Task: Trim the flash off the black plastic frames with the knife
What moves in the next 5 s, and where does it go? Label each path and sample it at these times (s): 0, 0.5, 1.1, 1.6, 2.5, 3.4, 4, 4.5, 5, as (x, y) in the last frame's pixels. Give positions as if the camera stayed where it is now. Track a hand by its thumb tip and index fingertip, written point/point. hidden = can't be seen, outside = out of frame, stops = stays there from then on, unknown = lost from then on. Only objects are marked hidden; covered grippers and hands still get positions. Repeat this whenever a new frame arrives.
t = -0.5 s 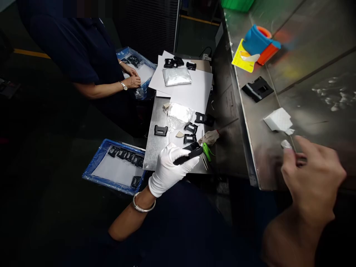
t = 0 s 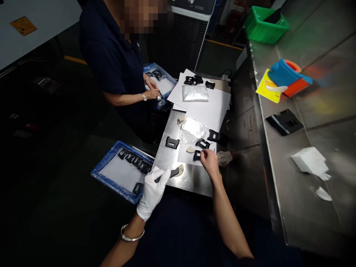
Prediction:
black plastic frame: (168, 174) (146, 172) (146, 166) (140, 170) (141, 171) (156, 176) (183, 178) (178, 176) (188, 184)
small clear plastic bag: hidden hidden hidden hidden (191, 134) (198, 160) (192, 200) (192, 194) (193, 192)
left hand: (170, 171)/(165, 185) (155, 182)/(149, 174) (154, 165)/(146, 166) (147, 169)/(143, 170) (149, 170)/(146, 173) (161, 175)/(156, 173) (193, 185)/(190, 187) (187, 181)/(185, 181) (196, 187)/(195, 191)
right hand: (202, 153)/(201, 153) (194, 137)/(196, 130) (197, 135)/(197, 133) (197, 134)/(197, 133) (197, 134)/(196, 131) (201, 159)/(202, 159) (194, 187)/(192, 186) (200, 188)/(202, 189) (188, 194)/(200, 194)

